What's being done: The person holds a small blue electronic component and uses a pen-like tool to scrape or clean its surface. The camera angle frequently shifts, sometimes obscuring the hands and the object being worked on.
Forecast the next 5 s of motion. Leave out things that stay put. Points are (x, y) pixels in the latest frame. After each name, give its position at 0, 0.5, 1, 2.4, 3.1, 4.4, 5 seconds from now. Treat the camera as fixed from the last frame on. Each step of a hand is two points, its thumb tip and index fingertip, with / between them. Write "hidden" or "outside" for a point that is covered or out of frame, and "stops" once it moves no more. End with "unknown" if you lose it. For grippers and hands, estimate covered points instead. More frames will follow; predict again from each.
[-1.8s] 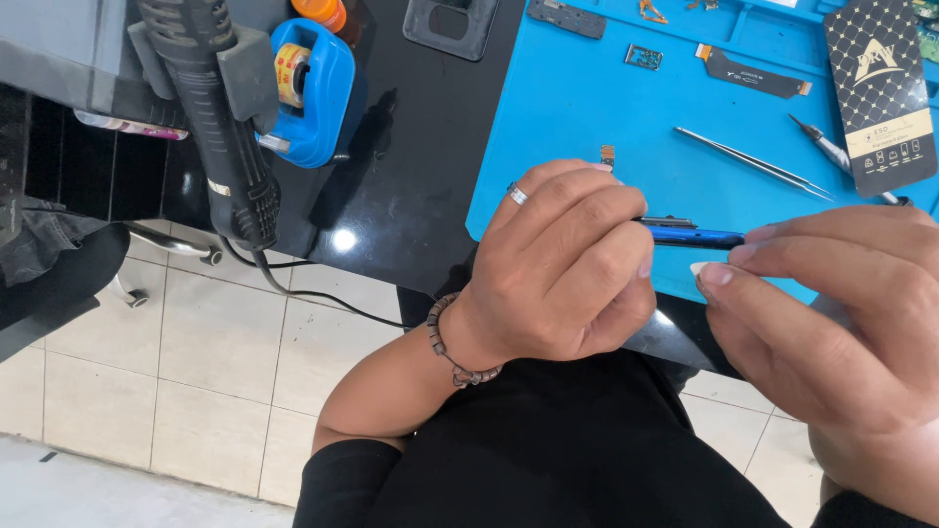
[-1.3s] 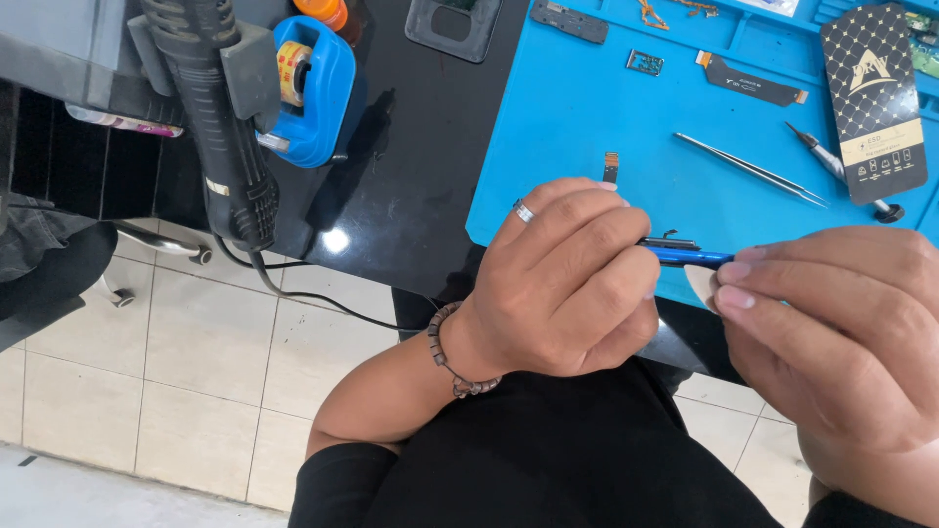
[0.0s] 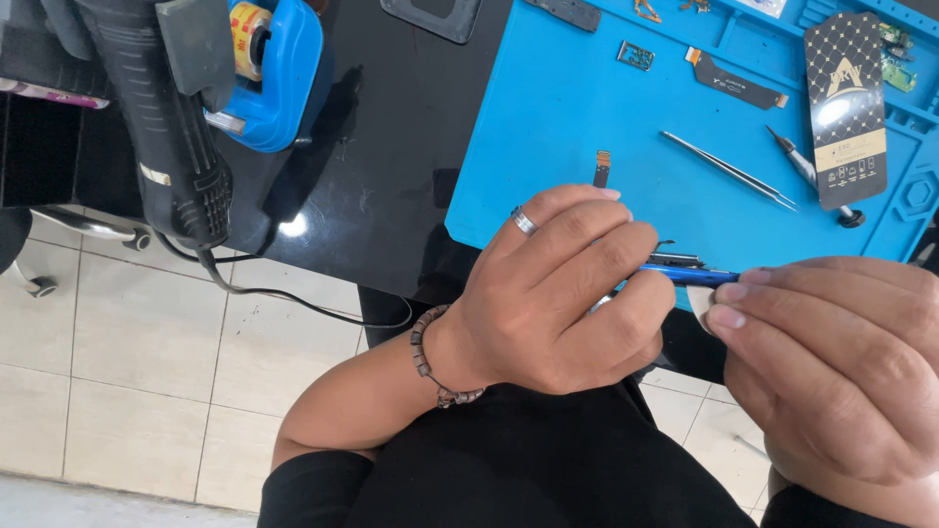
blue phone frame with flex cable: (675, 273) (676, 275) (678, 277) (669, 282) (672, 286) (693, 295) (720, 291)
thin metal pry pick: (700, 302) (699, 304) (697, 306) (698, 310) (694, 312) (761, 321) (781, 306)
left hand: (626, 280)/(649, 290) (624, 281)/(650, 292) (629, 288)/(652, 295) (627, 292)/(645, 302) (624, 297)/(638, 306) (658, 322)/(653, 308) (707, 329)/(684, 311)
right hand: (719, 325)/(717, 318) (713, 328)/(717, 324) (714, 329)/(711, 325) (704, 324)/(715, 325) (697, 337)/(702, 338) (776, 323)/(801, 329) (790, 304)/(797, 302)

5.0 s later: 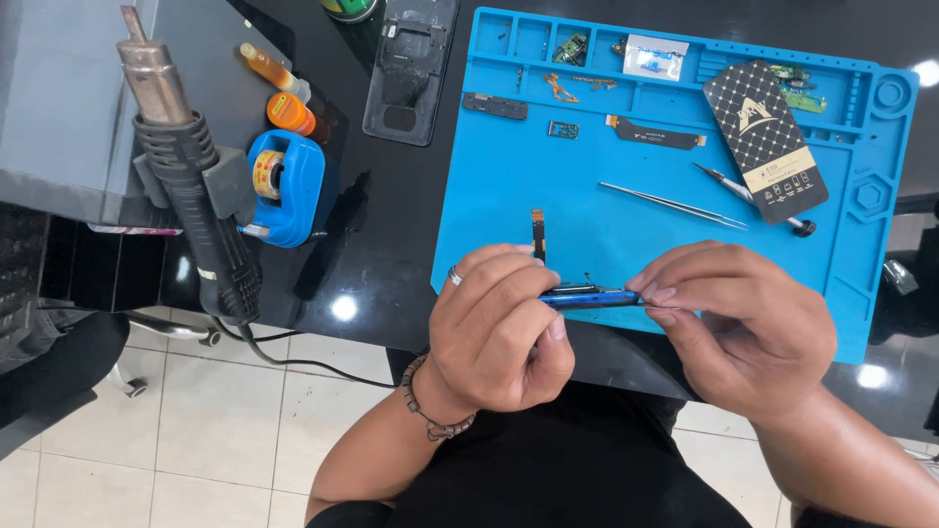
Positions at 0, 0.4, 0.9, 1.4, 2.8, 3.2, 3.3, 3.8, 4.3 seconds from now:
blue phone frame with flex cable: (582, 298) (587, 297) (592, 296) (594, 303) (641, 309) (652, 299) (652, 301) (645, 291) (646, 290)
left hand: (551, 323)/(547, 314) (558, 319)/(554, 308) (573, 325)/(562, 309) (571, 320)/(561, 314) (631, 332)/(626, 311) (644, 317)/(631, 304) (643, 314)/(631, 304) (634, 304)/(623, 297) (631, 299)/(623, 296)

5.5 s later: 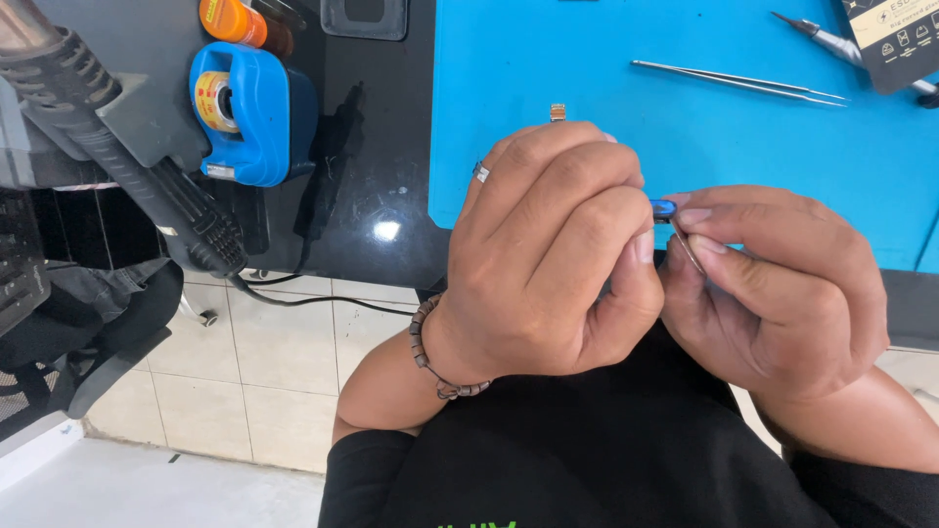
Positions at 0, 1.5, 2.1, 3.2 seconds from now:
blue phone frame with flex cable: (660, 210) (660, 225) (663, 235) (663, 241)
left hand: (632, 223)/(632, 220) (645, 243)/(643, 232) (661, 261)/(649, 250) (654, 265)/(647, 254)
right hand: (676, 235)/(706, 246) (700, 229)/(701, 229) (697, 251)/(707, 246) (699, 262)/(701, 252)

